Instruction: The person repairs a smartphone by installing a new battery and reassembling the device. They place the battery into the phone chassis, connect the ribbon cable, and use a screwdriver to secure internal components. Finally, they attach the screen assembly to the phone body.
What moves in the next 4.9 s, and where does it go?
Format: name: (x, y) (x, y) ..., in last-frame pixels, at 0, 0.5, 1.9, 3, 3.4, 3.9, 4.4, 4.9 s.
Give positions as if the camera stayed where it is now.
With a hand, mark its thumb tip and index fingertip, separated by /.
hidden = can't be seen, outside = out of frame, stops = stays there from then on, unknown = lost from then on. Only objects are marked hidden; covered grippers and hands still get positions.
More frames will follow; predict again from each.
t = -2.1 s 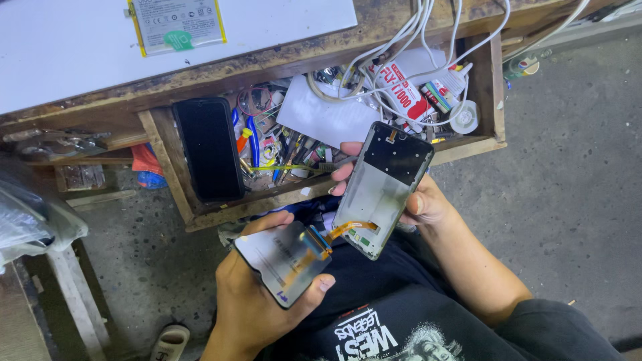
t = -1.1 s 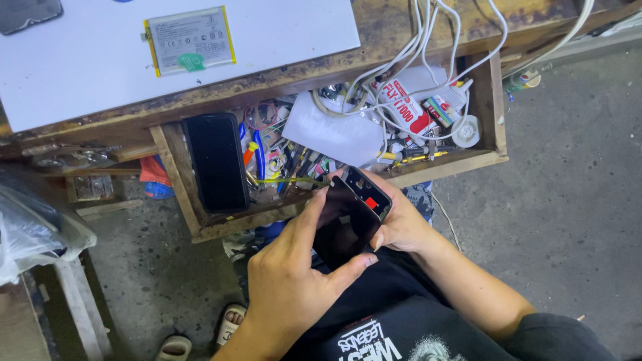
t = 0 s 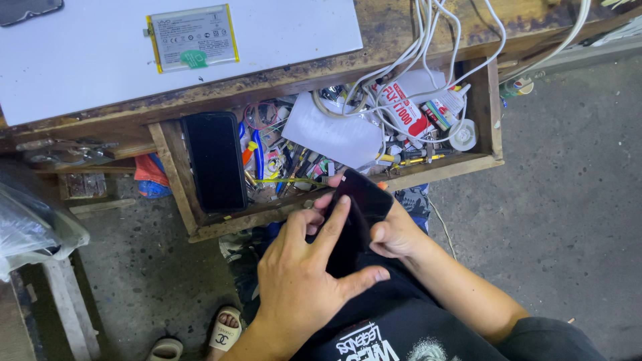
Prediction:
smartphone chassis: (353, 221) (396, 253) (370, 212) (355, 204) (356, 200) (360, 201) (354, 204) (353, 206)
black screen assembly with ribbon cable: (351, 221) (396, 253) (370, 212) hidden hidden hidden hidden hidden
left hand: (385, 277)/(345, 201) (405, 323)/(392, 278) (339, 262)/(342, 239) (350, 233)/(318, 235) (350, 229)/(311, 210) (347, 212)/(329, 220) (347, 209)/(348, 186) (344, 209)/(347, 186)
right hand: (384, 232)/(332, 182) (458, 259)/(362, 212) (451, 206)/(366, 154) (386, 173)/(356, 135) (389, 168)/(365, 129) (381, 176)/(359, 135) (403, 176)/(352, 141) (399, 178)/(349, 145)

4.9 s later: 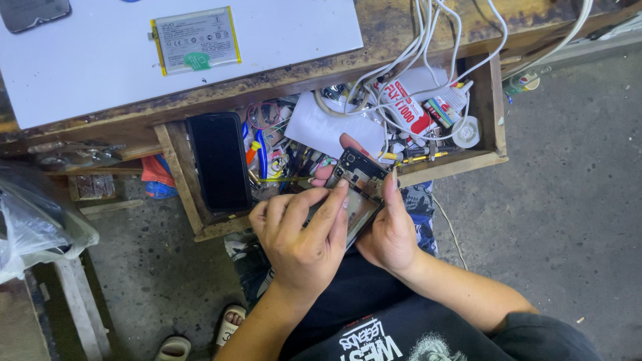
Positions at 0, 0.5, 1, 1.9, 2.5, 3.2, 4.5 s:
smartphone chassis: (351, 202) (350, 203) (347, 205) (344, 207) (350, 205) (370, 195) (361, 191)
left hand: (343, 205)/(345, 181) (341, 205)/(340, 186) (339, 208)/(341, 186) (338, 211)/(339, 188) (346, 217)/(346, 191) (347, 246)/(350, 221) (373, 241)/(353, 213)
right hand: (397, 173)/(348, 141) (393, 174)/(343, 143) (390, 176)/(339, 145) (387, 183)/(337, 150) (413, 186)/(344, 150) (441, 135)/(349, 129) (427, 146)/(347, 133)

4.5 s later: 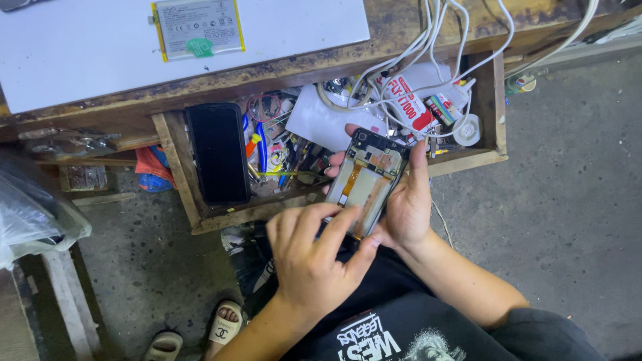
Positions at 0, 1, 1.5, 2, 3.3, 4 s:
smartphone chassis: (363, 187) (377, 186) (385, 189) (379, 183) (376, 189) (378, 189)
silver battery with green sticker: (199, 27) (199, 27) outside (329, 197) (366, 202) (369, 198)
left hand: (376, 237)/(356, 208) (209, 45)/outside outside (319, 205)/(311, 184) (347, 210)/(341, 170) (350, 201)/(348, 186)
right hand: (431, 142)/(350, 128) (392, 190)/(363, 151) (399, 192)/(366, 155) (400, 185)/(360, 154) (394, 198)/(356, 149) (392, 199)/(364, 136)

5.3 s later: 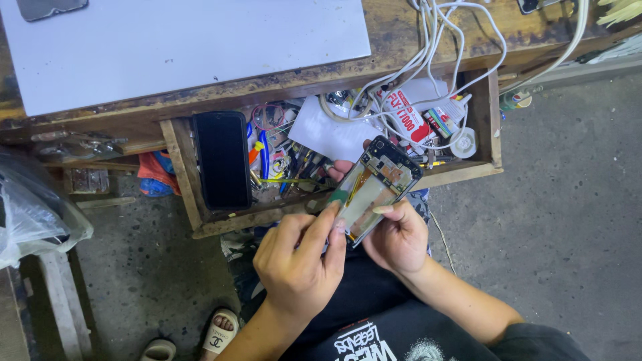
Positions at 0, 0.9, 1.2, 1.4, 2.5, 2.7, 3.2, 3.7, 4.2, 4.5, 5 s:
smartphone chassis: (368, 195) (362, 194) (362, 195) (361, 194) (348, 206) (349, 206) (343, 206) (359, 201) (370, 186) (365, 182) (365, 183)
silver battery with green sticker: (344, 196) (346, 206) (351, 205) (352, 205) (348, 222) (348, 222) (343, 221) (358, 212) (369, 195) stops
left hand: (340, 222)/(334, 202) (358, 226)/(343, 201) (359, 225)/(352, 201) (352, 222)/(355, 201) (333, 226)/(349, 198) (335, 222)/(356, 194) (341, 226)/(354, 193) (338, 225)/(341, 224) (328, 181)/(315, 179) outside outside
right hand: (387, 208)/(366, 148) (378, 211)/(355, 162) (382, 207)/(354, 160) (391, 197)/(355, 149) (356, 212)/(335, 183) (353, 213)/(329, 183) (350, 214)/(329, 197) (370, 194)/(339, 171) (381, 174)/(358, 153) (373, 172)/(349, 154) (372, 171)/(348, 156)

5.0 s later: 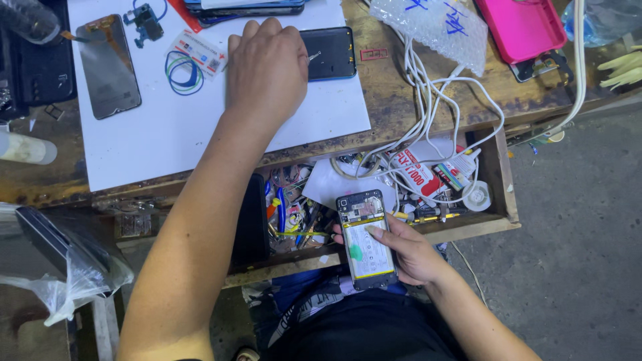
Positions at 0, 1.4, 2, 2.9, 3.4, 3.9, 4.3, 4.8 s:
smartphone chassis: (367, 240) (361, 235) (362, 237) (363, 239) (361, 266) (347, 266) (360, 257) (352, 282)
silver battery with green sticker: (368, 249) (363, 245) (364, 246) (364, 248) (362, 274) (350, 274) (361, 263) (356, 294)
small metal connector bracket: hidden hidden hidden hidden (320, 261) (317, 296) (313, 282) (320, 287)
right hand: (373, 230)/(352, 213) (364, 227)/(345, 210) (364, 229)/(344, 210) (366, 230)/(347, 211) (366, 246)/(346, 237) (351, 252)/(350, 261) (364, 246)/(364, 248) (366, 273)/(354, 221)

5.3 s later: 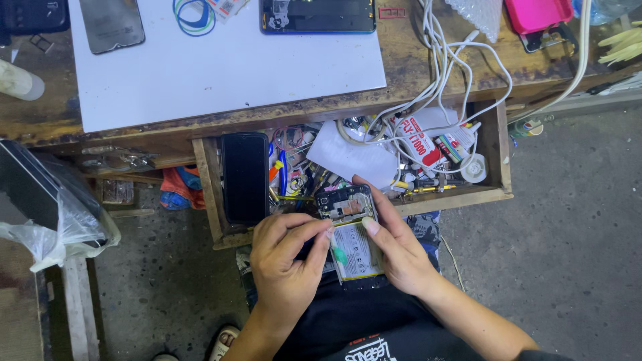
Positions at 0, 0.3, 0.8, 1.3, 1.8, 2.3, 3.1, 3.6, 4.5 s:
smartphone chassis: (353, 238) (352, 241) (352, 243) (359, 240) (355, 244) (384, 228) stops
silver battery with green sticker: (355, 250) (354, 254) (355, 255) (359, 253) (358, 256) (384, 238) stops
orange and yellow screwdriver: (273, 173) (273, 173) (273, 173) (273, 173) (273, 173) (273, 173) (276, 187) (301, 188) (276, 192)
small metal connector bracket: (334, 227) (337, 227) (338, 227) (350, 220) (346, 225) hidden hidden hidden hidden
left hand: (329, 233)/(326, 222) (329, 235)/(327, 226) (330, 235)/(326, 228) (328, 237)/(317, 217) (342, 227)/(326, 219) (273, 194)/(275, 188) (290, 178)/(285, 177) (308, 192)/(302, 178) (295, 196)/(262, 172)
right hand: (370, 223)/(358, 182) (366, 226)/(355, 185) (365, 228)/(352, 193) (372, 221)/(358, 196) (369, 226)/(358, 204) (388, 204)/(377, 189) (390, 201)/(377, 186) (382, 205)/(374, 188) (382, 205)/(375, 186)

